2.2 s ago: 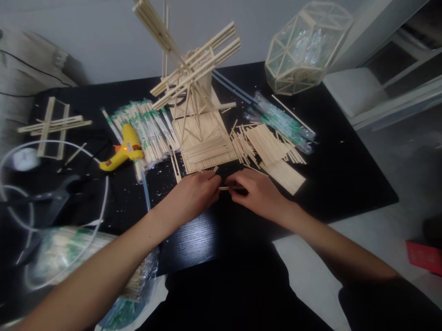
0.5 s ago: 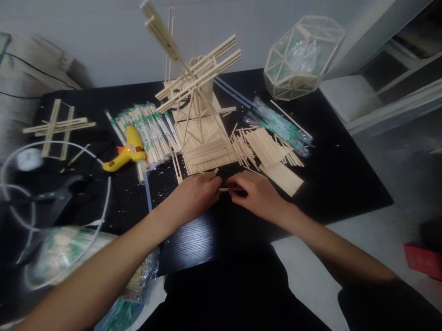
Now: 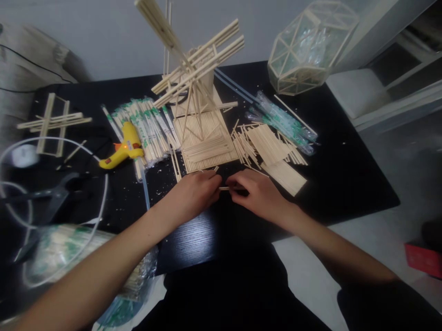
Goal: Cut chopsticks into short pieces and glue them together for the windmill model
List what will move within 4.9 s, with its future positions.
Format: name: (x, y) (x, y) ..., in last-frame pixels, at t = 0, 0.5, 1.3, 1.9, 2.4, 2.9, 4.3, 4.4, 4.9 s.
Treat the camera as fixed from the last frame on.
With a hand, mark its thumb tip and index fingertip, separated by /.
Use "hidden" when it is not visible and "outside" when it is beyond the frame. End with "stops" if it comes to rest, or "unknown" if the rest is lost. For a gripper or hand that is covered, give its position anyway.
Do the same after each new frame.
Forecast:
right hand: (233, 190)/(228, 187) (231, 189)/(227, 188) (223, 188)/(226, 187) stops

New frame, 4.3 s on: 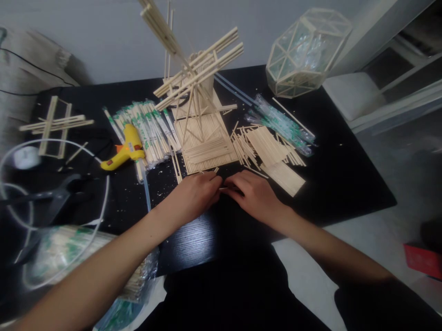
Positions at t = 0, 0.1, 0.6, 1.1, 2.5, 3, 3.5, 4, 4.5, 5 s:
left hand: (217, 189)/(214, 194) (218, 189)/(214, 194) (217, 190)/(214, 193) (217, 190)/(215, 192) (214, 192)/(214, 193) (211, 190)/(210, 194) (209, 191)/(208, 194) stops
right hand: (223, 189)/(226, 188) (223, 189)/(226, 188) (225, 189)/(226, 188) (238, 187)/(235, 187) (227, 191)/(223, 192) (238, 191)/(232, 190) (238, 191)/(232, 190) (237, 191)/(232, 193) (235, 191)/(233, 194) (223, 192)/(224, 197)

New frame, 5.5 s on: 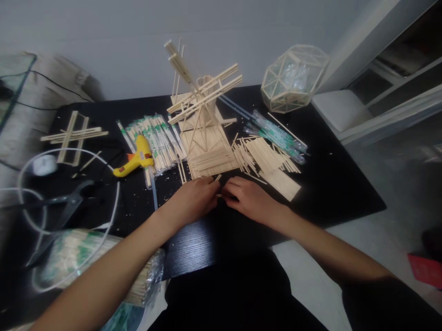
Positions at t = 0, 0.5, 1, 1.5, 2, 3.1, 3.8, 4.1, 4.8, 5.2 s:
right hand: (226, 197)/(226, 201) (226, 197)/(226, 200) (226, 197)/(226, 200) (226, 197)/(225, 199) (225, 197)/(225, 200) (225, 197)/(226, 200) (225, 197)/(226, 199) (225, 197)/(225, 199) (240, 197)/(239, 200) (240, 197)/(239, 200)

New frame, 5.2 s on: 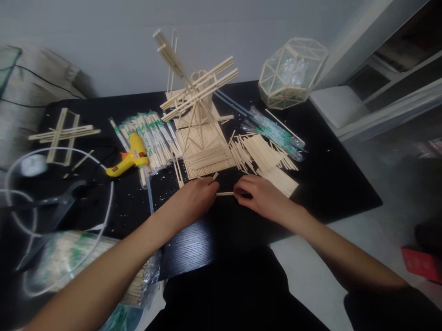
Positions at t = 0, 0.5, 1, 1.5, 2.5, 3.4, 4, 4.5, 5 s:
right hand: (237, 195)/(237, 198) (234, 196)/(233, 198) (223, 197)/(223, 199) (223, 197)/(224, 200) (234, 197)/(234, 199) (224, 198)/(223, 199) (233, 197)/(233, 199) (226, 198)/(225, 201) (225, 198)/(225, 201)

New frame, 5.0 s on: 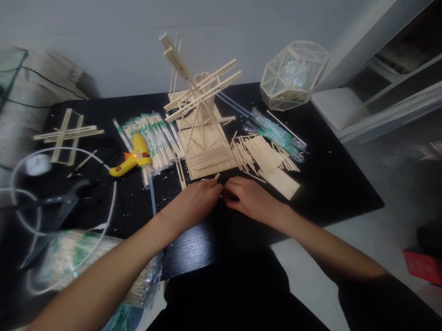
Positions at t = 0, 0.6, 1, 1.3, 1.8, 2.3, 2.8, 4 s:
right hand: (227, 199)/(227, 201) (227, 199)/(226, 200) (227, 199)/(226, 200) (227, 199)/(226, 200) (226, 198)/(225, 200) (227, 198)/(226, 200) (239, 197)/(238, 200) (241, 197)/(241, 200)

